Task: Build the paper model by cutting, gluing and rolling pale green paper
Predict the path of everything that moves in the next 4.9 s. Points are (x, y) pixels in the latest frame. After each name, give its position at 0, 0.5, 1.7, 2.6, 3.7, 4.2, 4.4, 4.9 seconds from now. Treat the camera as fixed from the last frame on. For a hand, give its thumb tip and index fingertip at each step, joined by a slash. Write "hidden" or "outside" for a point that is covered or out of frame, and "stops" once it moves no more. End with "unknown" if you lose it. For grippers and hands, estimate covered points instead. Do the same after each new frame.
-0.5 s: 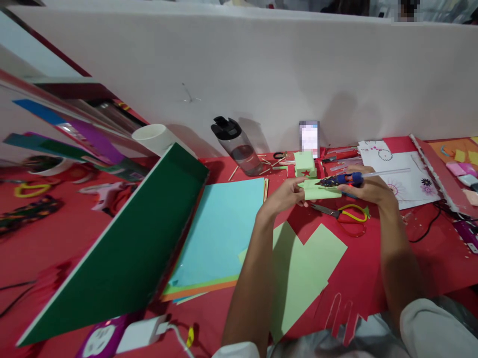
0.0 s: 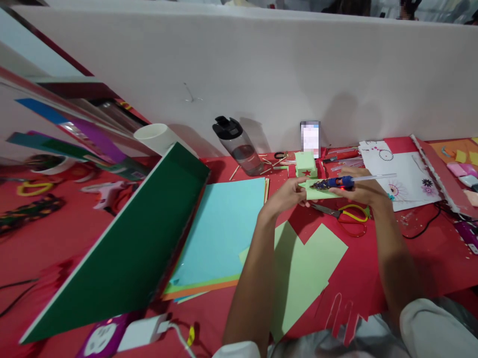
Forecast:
blue hot glue gun: (337, 184) hidden (355, 179) (355, 178) (345, 180) (359, 174) (356, 177) (380, 159)

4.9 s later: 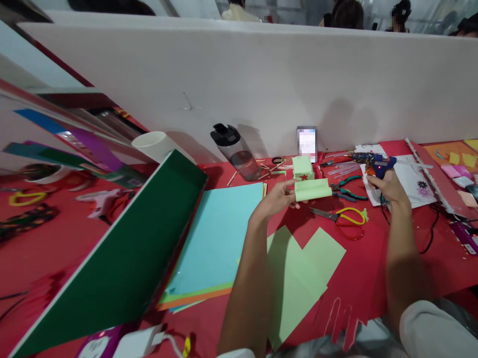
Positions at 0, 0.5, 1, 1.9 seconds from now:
blue hot glue gun: (375, 162) (338, 181) (332, 183) (336, 181)
right hand: (364, 176)/(367, 176) (335, 186)/(338, 187) (325, 187)/(336, 188) (330, 186)/(341, 187)

